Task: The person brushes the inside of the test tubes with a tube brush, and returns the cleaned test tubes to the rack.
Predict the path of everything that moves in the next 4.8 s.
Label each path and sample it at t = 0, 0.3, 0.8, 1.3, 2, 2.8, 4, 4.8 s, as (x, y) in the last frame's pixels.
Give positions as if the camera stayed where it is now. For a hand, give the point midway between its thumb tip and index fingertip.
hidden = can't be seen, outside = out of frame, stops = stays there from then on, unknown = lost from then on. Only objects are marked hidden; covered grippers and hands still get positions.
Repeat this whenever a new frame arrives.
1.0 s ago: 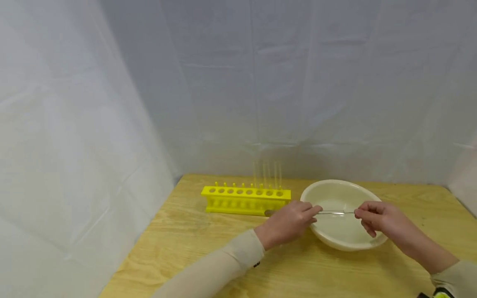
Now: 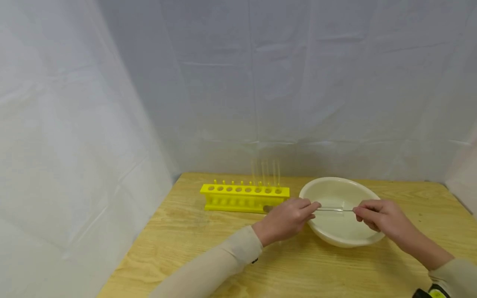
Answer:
right hand: (345, 212) (340, 211) (342, 214) (345, 213) (340, 206) (341, 209) (341, 213) (336, 211)

